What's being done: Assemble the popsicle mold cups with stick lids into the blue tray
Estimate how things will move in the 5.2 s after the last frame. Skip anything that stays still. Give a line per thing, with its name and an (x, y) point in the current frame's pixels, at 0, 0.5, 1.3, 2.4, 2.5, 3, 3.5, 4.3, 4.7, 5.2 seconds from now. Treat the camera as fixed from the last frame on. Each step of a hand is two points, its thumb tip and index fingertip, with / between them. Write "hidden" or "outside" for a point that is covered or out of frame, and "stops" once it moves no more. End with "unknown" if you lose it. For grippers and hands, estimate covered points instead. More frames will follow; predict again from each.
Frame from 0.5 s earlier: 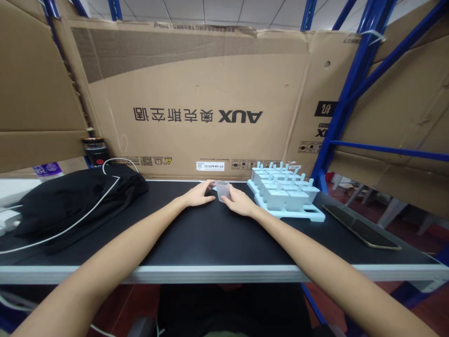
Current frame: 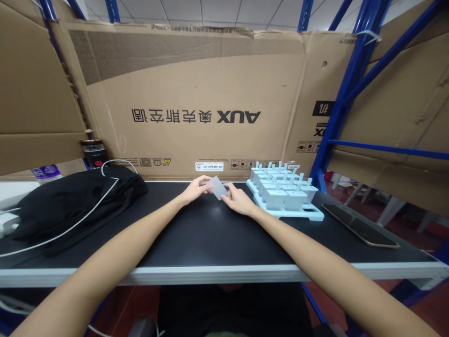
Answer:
translucent mold cup: (218, 188) (186, 175) hidden (181, 183) stops
left hand: (213, 184)/(213, 180) (187, 177)/(186, 174) (198, 189)/(201, 186) (217, 201)/(219, 196) (217, 200)/(218, 198) (215, 195)/(215, 196) (204, 188)/(208, 188) (205, 192)/(206, 190) (206, 192)/(207, 190) (209, 193)/(210, 189)
right hand: (223, 196)/(222, 187) (222, 200)/(220, 191) (220, 200)/(219, 193) (220, 197)/(220, 198) (220, 198)/(221, 198) (222, 195)/(220, 192) (223, 198)/(220, 197) (295, 200)/(305, 192) (284, 203)/(297, 206) (284, 203)/(295, 199)

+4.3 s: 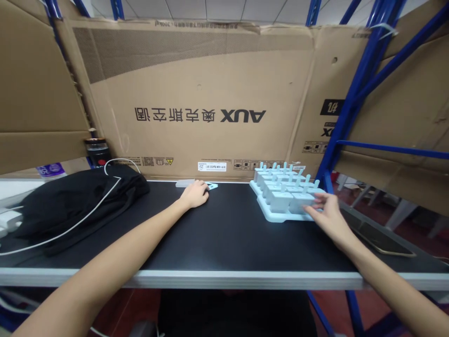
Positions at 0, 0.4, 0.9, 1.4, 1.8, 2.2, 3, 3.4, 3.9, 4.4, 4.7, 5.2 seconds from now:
translucent mold cup: (301, 206) (301, 205) (301, 206) (307, 203) (335, 192) (242, 186) (223, 183) (224, 190) (227, 190) (222, 192) (224, 192) (226, 192)
small blue mold lid: (303, 197) (303, 197) (303, 197) (310, 194) (339, 181) (238, 182) (220, 184) (222, 188) (220, 194) (218, 193) (221, 192) (220, 189)
blue popsicle stick: hidden hidden (306, 189) (311, 183) (339, 170) (232, 177) (207, 191) (207, 192) (212, 197) (213, 192) (214, 189) (212, 187)
left hand: (208, 192)/(209, 190) (209, 192)/(210, 190) (212, 193)/(213, 190) (211, 193)/(210, 189) (204, 188)/(203, 183) (195, 188)/(192, 180) (201, 186)/(200, 187) (201, 188)/(204, 185) (206, 196)/(207, 196) (208, 195)/(212, 191) stops
right hand: (302, 204)/(313, 195) (291, 206)/(304, 209) (291, 206)/(302, 203) (293, 203)/(308, 199) (316, 195)/(339, 188) (240, 192)/(245, 185) (221, 189)/(224, 179) (224, 198)/(226, 187) (223, 201)/(229, 189) (227, 201)/(224, 192) (226, 201)/(225, 192) (229, 200)/(223, 189)

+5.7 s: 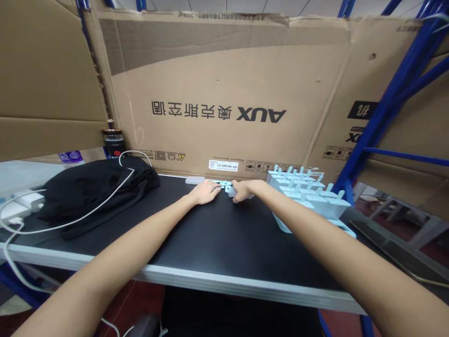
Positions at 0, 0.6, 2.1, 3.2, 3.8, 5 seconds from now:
translucent mold cup: (232, 192) (204, 195) (195, 174) (203, 178) (200, 177) (197, 177)
translucent mold cup: (297, 214) (297, 214) (297, 214) (294, 209) (299, 200) (219, 185)
small blue mold lid: (301, 204) (301, 204) (301, 204) (296, 200) (308, 192) hidden
blue popsicle stick: hidden (303, 195) (303, 195) (298, 192) (314, 187) (194, 192)
left hand: (220, 189)/(222, 188) (189, 173)/(189, 176) (193, 179)/(196, 172) (201, 180)/(207, 175) (200, 182)/(207, 174) (199, 185)/(204, 175)
right hand: (235, 203)/(233, 186) (208, 188)/(209, 191) (234, 223)/(229, 211) (283, 209)/(301, 215) (286, 202)/(293, 201) (213, 193)/(220, 182)

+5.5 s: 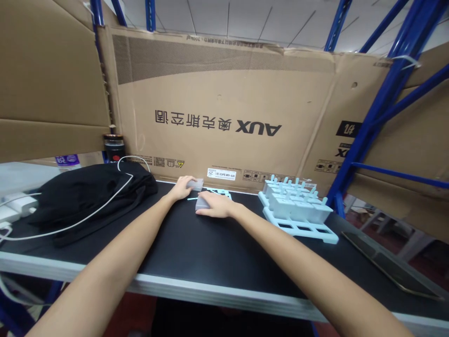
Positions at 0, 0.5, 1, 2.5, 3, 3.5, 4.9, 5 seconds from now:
translucent mold cup: (202, 203) (212, 190) (198, 203) (196, 183) stops
translucent mold cup: (320, 215) (320, 215) (320, 215) (320, 215) (320, 215) (322, 192) (229, 189) (221, 186)
small blue mold lid: (322, 207) (322, 207) (322, 207) (322, 207) (322, 206) (324, 181) (225, 197) (225, 197)
blue popsicle stick: (325, 200) (325, 200) (325, 200) (325, 200) (324, 198) (328, 180) (216, 193) (216, 193)
right hand: (197, 214)/(199, 200) (209, 194)/(215, 186) (206, 202)/(203, 199) (310, 220)/(321, 219) (307, 215)/(324, 218) (301, 192)/(308, 186) (222, 190)/(229, 185) (218, 187)/(221, 180)

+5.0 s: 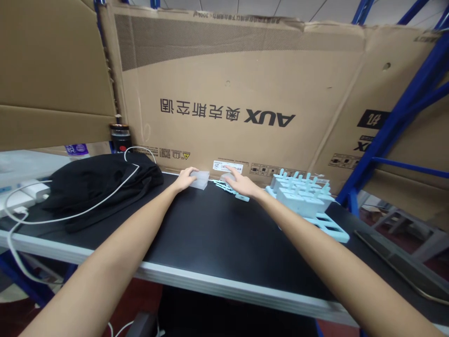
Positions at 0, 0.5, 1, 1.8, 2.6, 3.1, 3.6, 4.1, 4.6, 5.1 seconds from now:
translucent mold cup: (228, 179) (217, 198) (203, 200) (199, 179) stops
translucent mold cup: (310, 209) (310, 209) (310, 209) (310, 209) (310, 209) (310, 209) (312, 209) (337, 186) (251, 169) (246, 172)
small blue mold lid: hidden hidden hidden (314, 201) (314, 201) (314, 201) (316, 200) (342, 178) (249, 168) hidden
blue popsicle stick: hidden hidden hidden hidden hidden (318, 195) (318, 193) (346, 173) (221, 192) (221, 192)
left hand: (195, 178)/(198, 172) (191, 174)/(195, 170) (192, 170)/(194, 171) (191, 169)/(192, 171) (192, 171)/(191, 169) (188, 168)/(188, 167) (189, 168)/(188, 167) (188, 168)/(188, 167) (190, 171)/(190, 169) (190, 173)/(191, 170)
right hand: (225, 180)/(227, 173) (227, 197)/(217, 190) (218, 202)/(216, 201) (206, 185)/(206, 184) (278, 181)/(276, 175) (302, 212)/(317, 216) (301, 208)/(315, 215) (322, 187)/(332, 180) (248, 175)/(255, 168) (237, 177)/(248, 170)

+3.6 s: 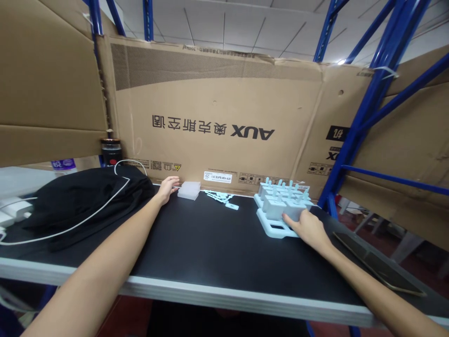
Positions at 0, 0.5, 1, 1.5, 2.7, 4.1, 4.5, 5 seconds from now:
translucent mold cup: (293, 213) (309, 191) (237, 179) (233, 182) (230, 188) (189, 188) stops
small blue mold lid: (295, 205) (312, 184) (235, 177) hidden (230, 201) stops
blue popsicle stick: (297, 198) (315, 180) (211, 201) stops
left hand: (179, 179)/(178, 178) (179, 179)/(179, 178) (180, 182)/(181, 180) (180, 184)/(182, 181) (181, 185)/(182, 181) (182, 187)/(183, 181) (187, 189)/(186, 181) (186, 186)/(186, 181)
right hand: (284, 213)/(296, 219) (297, 193)/(305, 187) (235, 184)/(241, 178) (225, 187)/(235, 179) (224, 189)/(232, 187) (193, 204)/(193, 201) (277, 203)/(291, 194) (264, 210)/(282, 211)

